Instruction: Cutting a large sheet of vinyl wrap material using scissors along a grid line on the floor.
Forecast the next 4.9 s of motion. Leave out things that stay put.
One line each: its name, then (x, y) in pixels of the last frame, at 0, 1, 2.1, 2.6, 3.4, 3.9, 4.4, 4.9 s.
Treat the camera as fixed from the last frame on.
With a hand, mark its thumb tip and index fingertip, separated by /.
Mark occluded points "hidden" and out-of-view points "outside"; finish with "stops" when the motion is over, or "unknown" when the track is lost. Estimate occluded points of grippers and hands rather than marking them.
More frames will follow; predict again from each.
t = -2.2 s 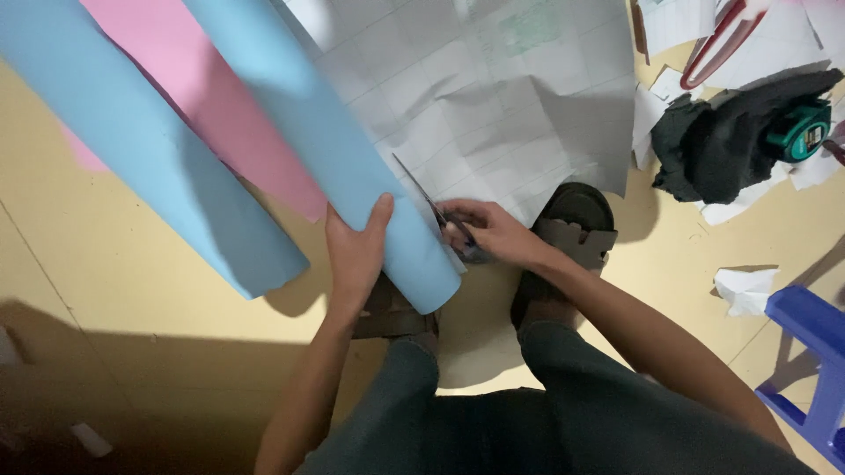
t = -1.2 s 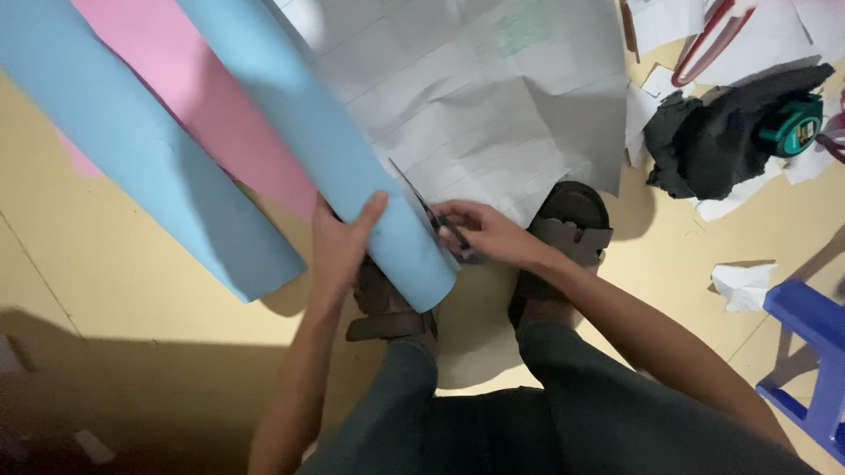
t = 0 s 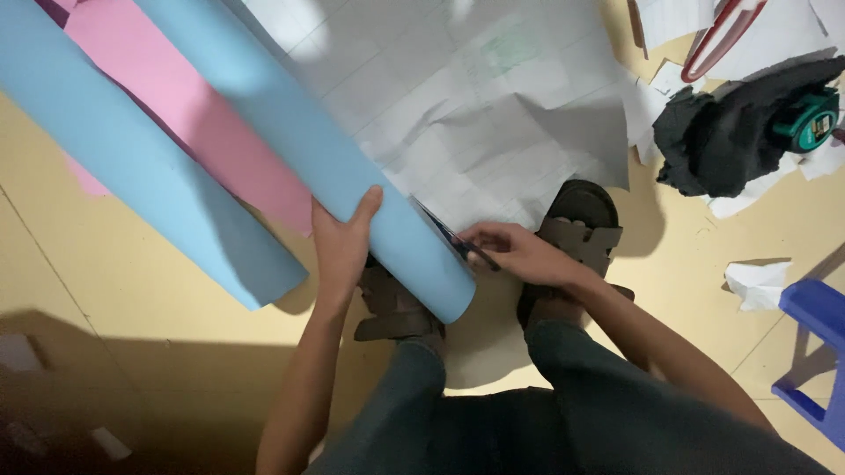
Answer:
light blue vinyl roll with grid-backed sheet: (301, 142) (302, 150) (303, 156) (302, 154) (301, 154) (298, 154) (297, 153) (287, 155)
black-handled scissors: (456, 237) (438, 221) (441, 225) (439, 225) (435, 221) stops
left hand: (382, 181)/(332, 168) (378, 191)/(342, 173) (381, 192)/(343, 176) (378, 193)/(342, 178) (383, 193)/(346, 181) (384, 194)/(344, 178) (384, 195)/(344, 177) (365, 176)/(325, 162)
right hand: (465, 248)/(455, 245) (447, 232)/(433, 228) (447, 235)/(439, 237) (445, 236)/(430, 227) (441, 234)/(429, 223) (438, 232)/(426, 225) (437, 226)/(424, 218) (441, 227)/(429, 224)

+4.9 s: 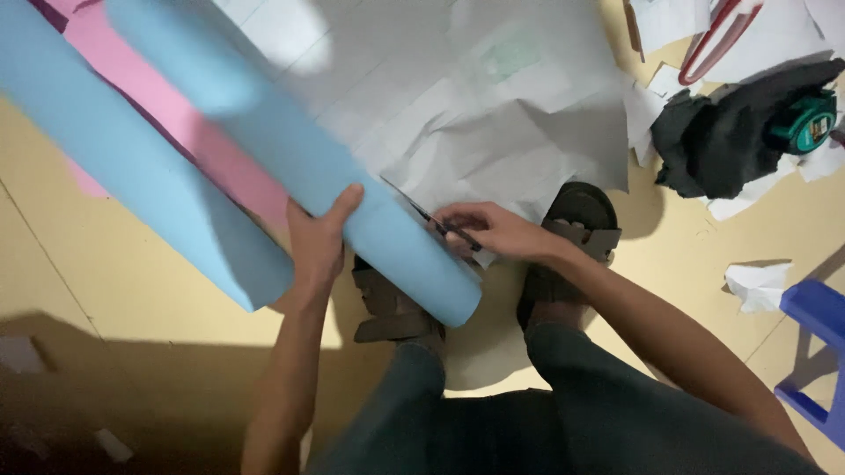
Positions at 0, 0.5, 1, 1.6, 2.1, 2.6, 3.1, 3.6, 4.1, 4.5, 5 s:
light blue vinyl roll with grid-backed sheet: (288, 156) (275, 159) (287, 159) (286, 160) (299, 151) (304, 166) (299, 167) (311, 176) stops
black-handled scissors: (432, 218) (432, 218) (432, 221) (428, 217) (437, 229) (624, 143) (653, 137) (658, 135) (669, 147) (439, 239) (453, 253)
left hand: (365, 176)/(325, 163) (343, 193)/(322, 174) (346, 177)/(310, 171) (342, 176)/(314, 164) (350, 156)/(305, 152) (328, 170)/(309, 155) (308, 162)/(300, 153) (333, 181)/(317, 166) (342, 182)/(322, 166) (349, 181)/(338, 179) (347, 179)/(339, 181)
right hand: (440, 226)/(428, 223) (449, 230)/(430, 220) (442, 233)/(430, 220) (438, 229)/(427, 217) (450, 240)/(439, 229) (612, 189)/(631, 142) (649, 185)/(647, 152) (635, 174)/(656, 148) (672, 192)/(685, 159) (435, 265)/(429, 239) (453, 275)/(459, 261)

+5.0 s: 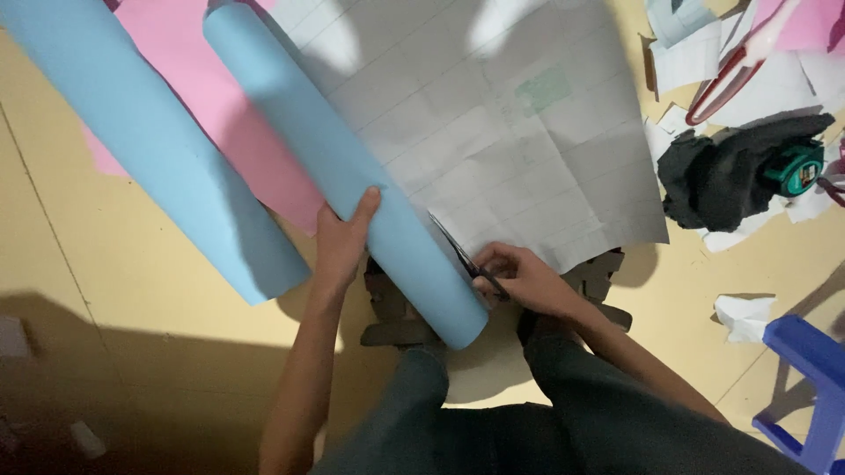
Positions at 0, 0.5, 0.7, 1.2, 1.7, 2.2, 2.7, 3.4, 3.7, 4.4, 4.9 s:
black-handled scissors: (469, 261) (474, 253) (473, 258) (472, 255) (474, 256) (483, 264) (478, 251) (476, 247) (491, 258) (453, 236) (452, 232)
right hand: (469, 282)/(473, 270) (469, 271)/(475, 256) (471, 277)/(479, 266) (470, 277)/(475, 261) (470, 275)/(477, 266) (481, 287)/(482, 273) (478, 273)/(479, 263) (473, 266)/(478, 256) (491, 272)/(494, 264) (451, 253)/(457, 246) (451, 251)/(455, 241)

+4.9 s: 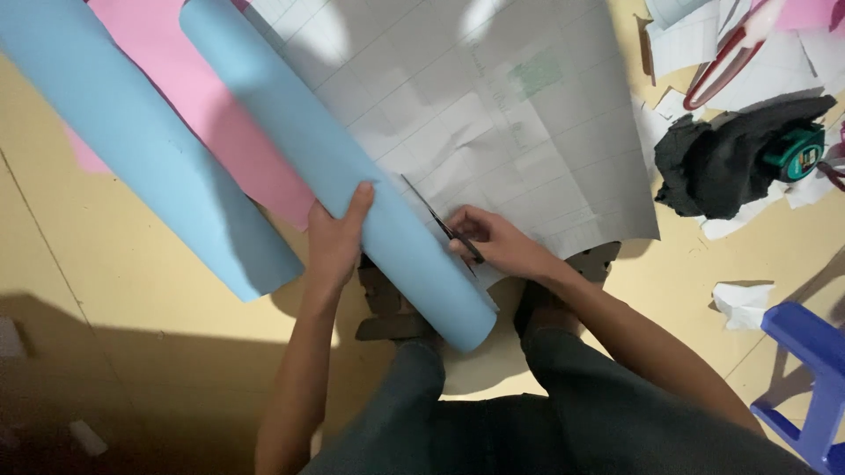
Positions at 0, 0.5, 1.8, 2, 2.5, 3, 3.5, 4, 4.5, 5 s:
black-handled scissors: (445, 226) (446, 229) (445, 226) (444, 225) (442, 224) (441, 222) (440, 221) (437, 215) stops
right hand: (445, 245)/(449, 235) (445, 247)/(452, 240) (445, 247)/(447, 234) (445, 247)/(447, 233) (442, 243)/(444, 230) (442, 243)/(442, 227) (440, 240)/(441, 227) (436, 233)/(439, 222) stops

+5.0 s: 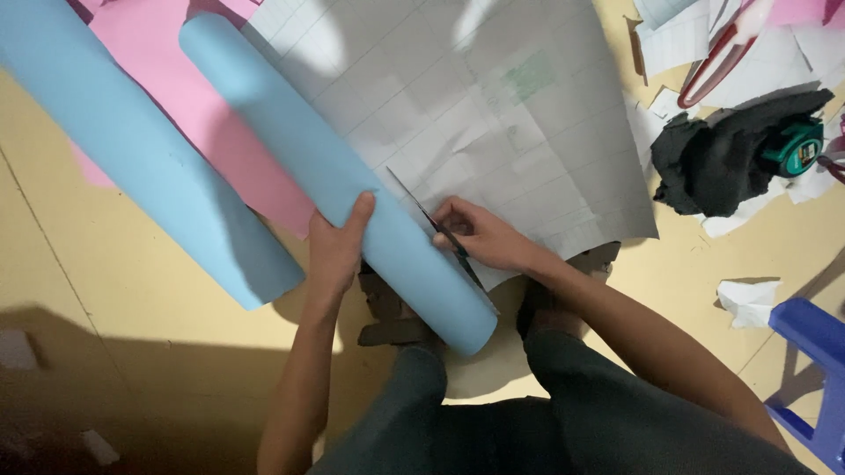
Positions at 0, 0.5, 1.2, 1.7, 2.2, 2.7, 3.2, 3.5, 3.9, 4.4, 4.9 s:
black-handled scissors: (430, 218) (430, 216) (427, 214) (427, 214) (426, 212) (425, 210) (425, 208) (423, 209) (449, 245) (447, 243) (438, 228)
right hand: (430, 237)/(433, 227) (428, 234)/(432, 224) (425, 233)/(429, 223) (426, 230)/(429, 222) (424, 230)/(427, 220) (421, 229)/(424, 220) (421, 226)/(423, 215) (422, 225)/(421, 213) (450, 273)/(454, 260) (446, 266)/(451, 255) (437, 245)/(439, 237)

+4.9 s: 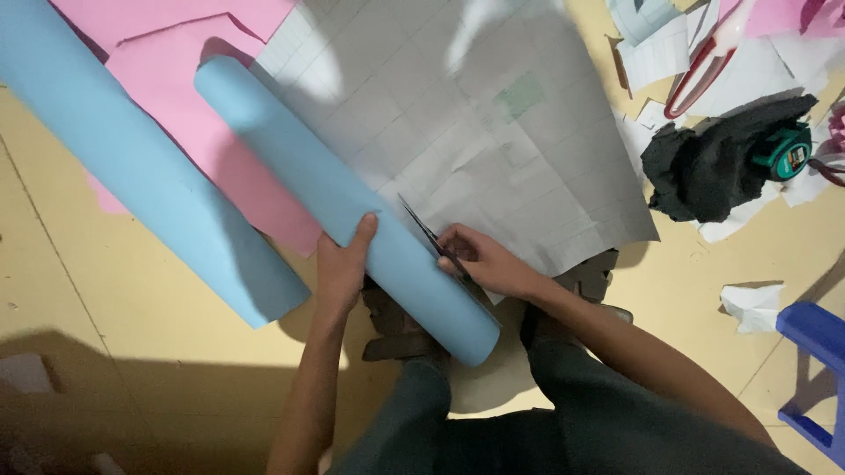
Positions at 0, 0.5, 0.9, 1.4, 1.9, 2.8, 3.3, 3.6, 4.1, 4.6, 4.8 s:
black-handled scissors: (436, 241) (428, 232) (423, 224) stops
right hand: (436, 258)/(438, 250) (426, 250)/(427, 243) (420, 243)/(424, 237) (420, 244)/(422, 235) (419, 244)/(420, 233) (416, 238)/(417, 228) (424, 244)/(425, 236) (423, 243)/(424, 233) (420, 243)/(420, 229) stops

